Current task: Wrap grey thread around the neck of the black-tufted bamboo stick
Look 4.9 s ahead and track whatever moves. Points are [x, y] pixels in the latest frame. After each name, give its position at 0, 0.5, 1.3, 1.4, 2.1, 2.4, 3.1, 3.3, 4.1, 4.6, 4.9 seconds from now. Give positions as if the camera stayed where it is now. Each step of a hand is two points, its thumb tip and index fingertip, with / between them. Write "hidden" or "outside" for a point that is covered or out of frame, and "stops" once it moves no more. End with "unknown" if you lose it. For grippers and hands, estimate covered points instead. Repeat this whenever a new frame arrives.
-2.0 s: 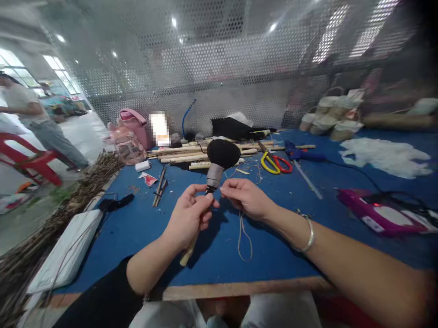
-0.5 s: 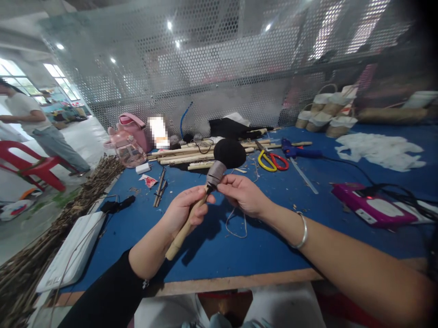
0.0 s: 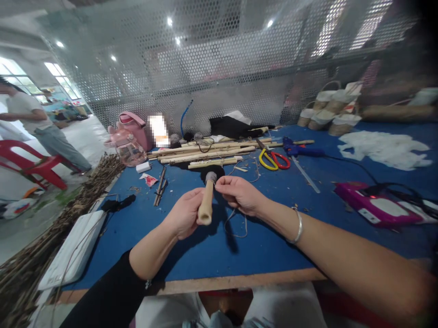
black-tufted bamboo stick: [209, 187] [209, 208] [197, 227] [195, 231] [205, 255] [202, 254] [209, 237] [206, 233] [194, 240] [193, 255] [196, 256]
grey thread: [233, 215] [231, 219] [213, 236] [215, 242] [239, 220] [234, 218] [236, 224] [228, 223] [211, 247] [218, 236] [216, 236]
left hand: [214, 191]/[213, 199] [206, 192]/[206, 201] [201, 234]/[194, 216] [202, 236]/[196, 223] [211, 262]/[213, 251] [200, 245]/[211, 255] [212, 253]/[206, 235] [208, 245]/[203, 232] [198, 245]/[193, 234] [190, 258]/[199, 249] [197, 252]/[205, 244]
right hand: [214, 187]/[219, 189] [211, 195]/[216, 196] [213, 236]/[238, 254] [217, 238]/[243, 261] [216, 234]/[223, 253] [211, 241]/[213, 254] [209, 232]/[217, 248] [221, 228]/[233, 249] [231, 237]/[225, 251] [217, 233]/[237, 244] [216, 235]/[236, 250]

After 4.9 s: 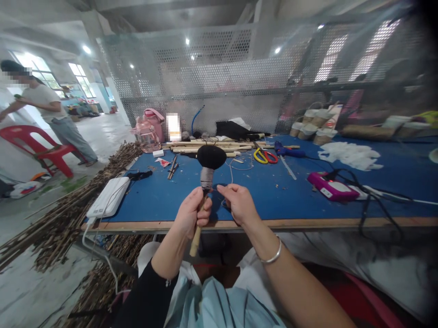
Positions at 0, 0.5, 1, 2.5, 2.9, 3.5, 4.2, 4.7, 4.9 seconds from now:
black-tufted bamboo stick: [205, 193] [212, 185] [210, 190] [211, 191] [209, 190] [212, 194] [210, 191] [213, 184] [213, 167]
grey thread: [218, 189] [218, 215] [226, 202] [235, 182] [235, 179] [235, 182] [235, 178] [220, 180] [236, 184]
left hand: [206, 187]/[210, 190] [212, 188]/[214, 188] [214, 192]/[212, 194] [215, 192]/[213, 196] [211, 191]/[208, 194] [213, 192]/[216, 202] [214, 196]/[210, 188] [217, 185]/[214, 186] [220, 175]/[218, 172]
right hand: [218, 186]/[230, 199] [213, 194]/[209, 184] [220, 187]/[220, 193] [218, 189]/[221, 195] [215, 189]/[219, 195] [216, 192]/[214, 191] [213, 187]/[219, 195] [211, 179]/[215, 182] [208, 163]/[212, 167]

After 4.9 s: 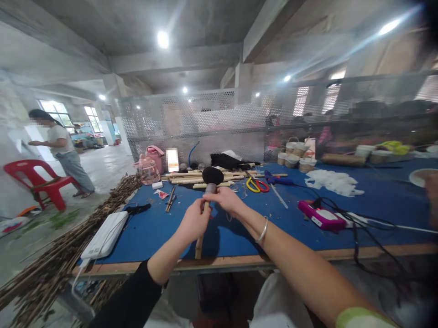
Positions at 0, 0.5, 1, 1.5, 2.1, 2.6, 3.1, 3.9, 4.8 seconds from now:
black-tufted bamboo stick: [207, 200] [206, 184] [207, 193] [212, 196] [212, 194] [217, 198] [208, 193] [206, 192] [212, 194]
grey thread: [229, 217] [215, 182] [217, 187] stops
left hand: [214, 208]/[213, 205] [210, 185]/[210, 190] [210, 192]/[209, 198] [212, 195]/[214, 200] [214, 196]/[214, 199] [215, 197]/[221, 205] [210, 190]/[209, 196] [208, 190]/[207, 194] [213, 198]/[212, 193]
right hand: [203, 197]/[207, 201] [215, 183]/[224, 191] [216, 190]/[227, 199] [216, 191]/[222, 203] [218, 190]/[227, 201] [216, 191]/[217, 194] [218, 189]/[221, 198] [217, 190]/[221, 198] [214, 189]/[215, 194]

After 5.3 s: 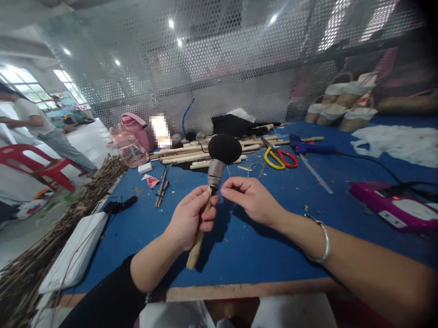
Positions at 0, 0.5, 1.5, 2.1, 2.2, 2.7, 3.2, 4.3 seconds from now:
grey thread: [227, 175] [227, 176] [224, 182] [218, 185] stops
left hand: [212, 190]/[216, 192] [211, 191]/[213, 192] [224, 205]/[216, 188] [208, 186]/[210, 189] [208, 187]/[212, 189] [206, 187]/[217, 189] [212, 192]/[221, 197] [215, 190]/[207, 188]
right hand: [221, 190]/[222, 198] [223, 186]/[226, 194] [215, 187]/[220, 189] [222, 189]/[223, 194] [222, 188]/[224, 194] [223, 185]/[225, 192] [222, 186]/[221, 184] [220, 189]/[224, 195]

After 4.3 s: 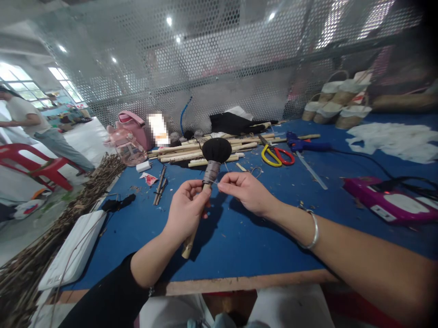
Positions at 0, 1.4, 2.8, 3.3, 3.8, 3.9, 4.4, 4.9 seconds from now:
black-tufted bamboo stick: [207, 188] [206, 188] [217, 189] [203, 185] [208, 184] [204, 186] [202, 184] [214, 189]
left hand: [212, 187]/[205, 184] [213, 188]/[203, 185] [222, 203]/[219, 191] [213, 190]/[207, 185] [206, 196]/[210, 184] [207, 194]/[208, 184] [212, 191]/[205, 185] [213, 194]/[221, 191]
right hand: [217, 185]/[220, 192] [218, 183]/[223, 189] [213, 181]/[222, 189] [219, 182]/[229, 195] [224, 180]/[241, 192] stops

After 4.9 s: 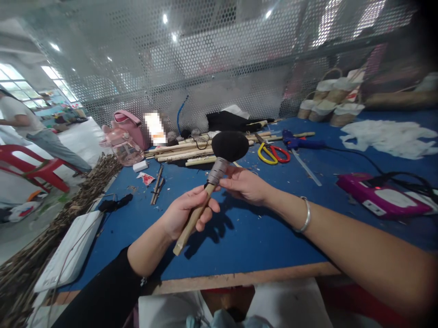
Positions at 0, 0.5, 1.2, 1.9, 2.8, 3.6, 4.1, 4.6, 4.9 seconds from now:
black-tufted bamboo stick: [210, 188] [224, 196] [247, 246] [237, 248] [227, 270] outside outside [137, 308] [196, 178]
grey thread: [216, 181] [217, 182] [243, 222] [237, 227] [225, 214] [212, 267] outside outside [236, 260]
left hand: [209, 192]/[217, 189] [204, 185]/[203, 178] [134, 318]/[158, 219] [249, 285]/[226, 232] [225, 298]/[235, 272] outside outside/[78, 327] [149, 323]/[158, 296] [203, 187]/[197, 185]

